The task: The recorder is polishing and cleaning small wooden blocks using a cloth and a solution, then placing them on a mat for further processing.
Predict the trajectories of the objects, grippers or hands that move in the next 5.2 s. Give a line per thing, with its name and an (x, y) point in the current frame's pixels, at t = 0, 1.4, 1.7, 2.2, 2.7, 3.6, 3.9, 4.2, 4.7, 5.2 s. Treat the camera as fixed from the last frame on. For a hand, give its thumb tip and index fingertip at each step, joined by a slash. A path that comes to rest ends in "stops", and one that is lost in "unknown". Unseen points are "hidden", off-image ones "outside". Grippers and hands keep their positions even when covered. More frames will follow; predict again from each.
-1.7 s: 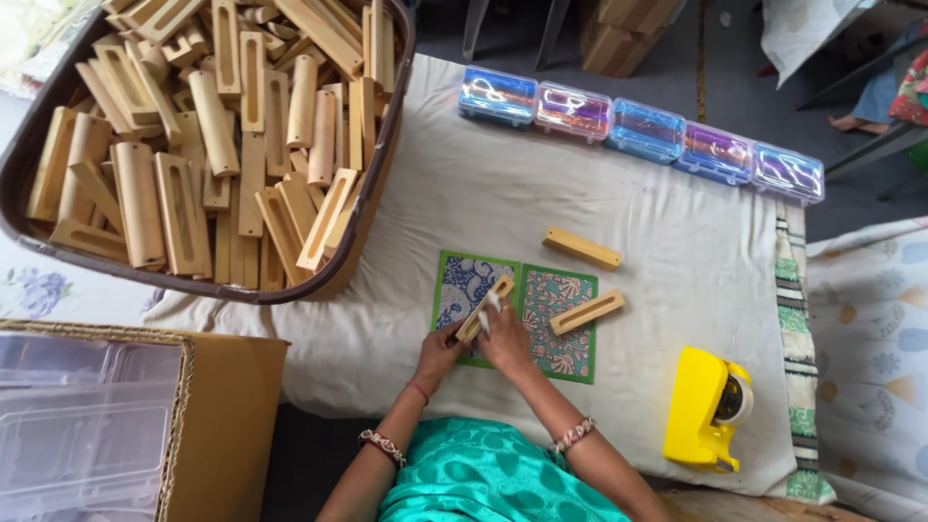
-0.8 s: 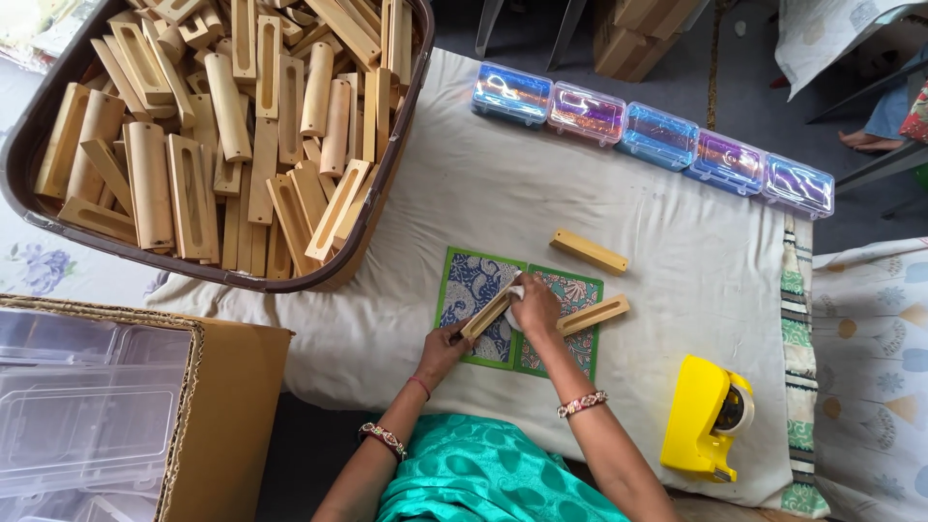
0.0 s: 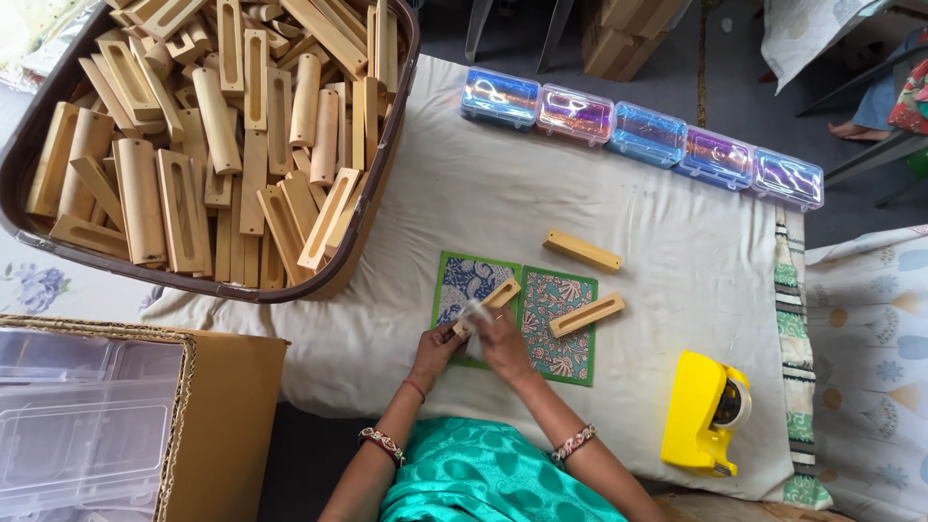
slotted wooden block: (487, 307) (482, 312) (489, 307) (485, 309) (484, 306) (486, 305) (490, 309) (490, 313) (479, 326) (476, 311)
white cloth: (476, 318) (504, 284) (485, 319) (459, 352) (466, 319) (478, 316) (514, 292) (507, 320) (512, 328) (467, 329)
left hand: (464, 335)/(468, 324) (466, 333)/(465, 314) (467, 333)/(468, 313) (451, 313)/(465, 316) (455, 323)/(463, 320) (464, 329)/(467, 315) (481, 339)/(472, 309) (481, 336)/(474, 317) (472, 305)/(490, 328) (445, 305)/(471, 316)
right hand: (481, 332)/(470, 316) (510, 300)/(506, 293) (492, 322)/(491, 309) (475, 369)/(457, 357) (477, 337)/(463, 318) (491, 327)/(481, 301) (512, 296)/(515, 270) (507, 312)/(502, 296) (510, 333)/(509, 306) (471, 350)/(465, 326)

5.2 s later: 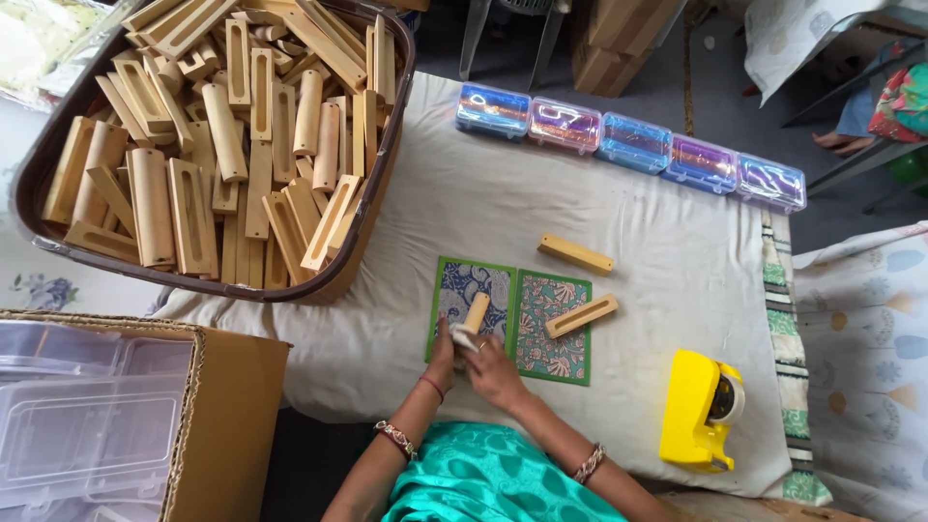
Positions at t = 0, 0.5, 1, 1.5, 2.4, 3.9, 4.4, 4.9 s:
slotted wooden block: (473, 322) (489, 322) (474, 310) (478, 314) (514, 313) (490, 336) (471, 321) (478, 329)
white cloth: (464, 338) (515, 297) (496, 373) (489, 350) (536, 304) (517, 307) (506, 375) (614, 368)
left hand: (441, 317)/(468, 327) (476, 316)/(492, 333) (462, 301)/(471, 302) (473, 313)/(475, 308) (512, 334)/(498, 311) (485, 316)/(497, 338) (466, 307)/(474, 323) (473, 317)/(484, 331)
right hand: (468, 359)/(461, 335) (504, 291)/(509, 280) (489, 387)/(486, 363) (486, 364)/(483, 353) (531, 286)/(530, 284) (504, 335)/(500, 315) (509, 391)/(500, 378) (607, 358)/(606, 339)

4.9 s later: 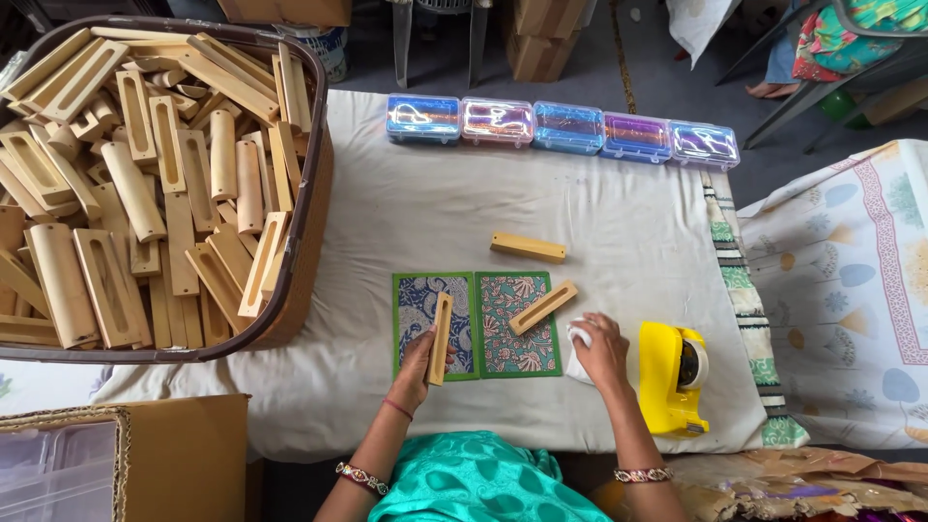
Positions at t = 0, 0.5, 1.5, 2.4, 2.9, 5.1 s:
slotted wooden block: (439, 338) (437, 338) (467, 357) (530, 298) (532, 294) (517, 293)
slotted wooden block: (544, 306) (516, 303) (466, 335) (530, 293) (532, 291) (520, 285)
white cloth: (580, 352) (609, 355) (609, 355) (609, 355) (609, 355) (585, 354)
left hand: (432, 326)/(446, 338) (429, 329)/(446, 334) (469, 346)/(467, 337) (429, 353)/(438, 351) (423, 349)/(432, 348) outside
right hand: (572, 344)/(568, 326) (514, 317)/(511, 298) (464, 328)/(470, 310) (510, 304)/(507, 276) (524, 304)/(522, 279) (570, 355)/(600, 329)

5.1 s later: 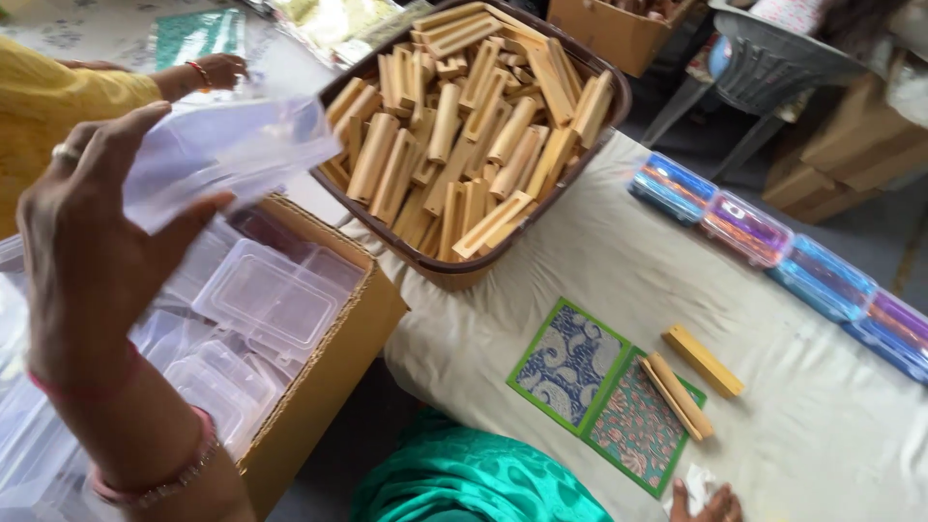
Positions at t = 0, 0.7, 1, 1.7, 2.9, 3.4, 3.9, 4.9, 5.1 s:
white cloth: (699, 489) (710, 486) (694, 461) (605, 338) (604, 388) (595, 442) (621, 396) (620, 454) (618, 446)
clear plastic hinged box: (225, 157) (564, 358) (575, 350) (558, 348) (575, 349) (561, 354) (558, 358) (559, 359) (564, 344)
left hand: (242, 200)/(172, 115) (578, 334)/(566, 322) (546, 340)/(531, 297) (538, 393)/(522, 312) (550, 391)/(548, 323) (533, 324)/(536, 326) (529, 337)/(522, 329) (527, 309)/(527, 320) (519, 303)/(520, 313)
right hand: (674, 479)/(725, 479) (691, 486)/(718, 476) (707, 460)/(730, 452) (584, 344)/(591, 330) (598, 380)/(625, 365) (589, 431)/(599, 403) (613, 376)/(617, 356) (607, 392)/(599, 389) (607, 433)/(605, 434)

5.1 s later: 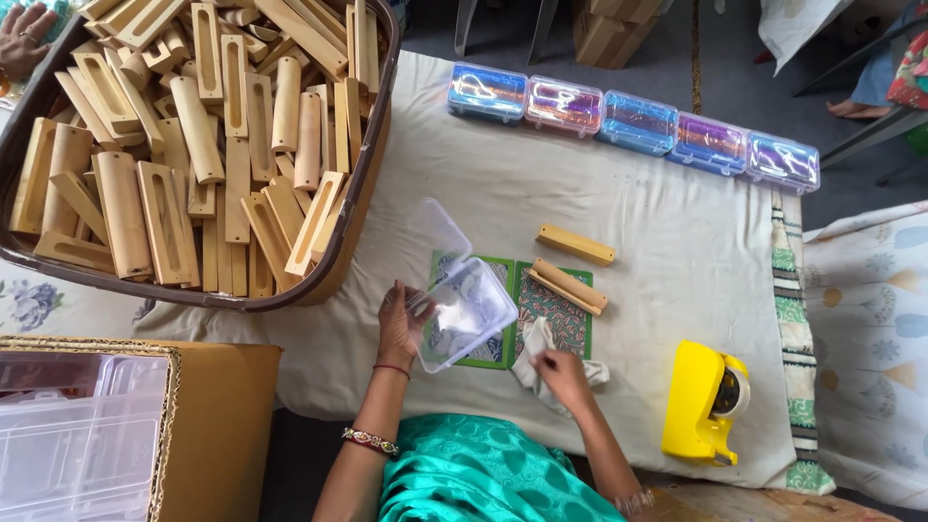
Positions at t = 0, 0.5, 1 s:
white cloth: (548, 364) (601, 408) (601, 408)
left hand: (402, 284)/(409, 292) (420, 288)/(424, 298) (432, 288)/(435, 298)
right hand: (535, 357)/(534, 358) (657, 439)/(663, 438) (723, 437)/(717, 436)

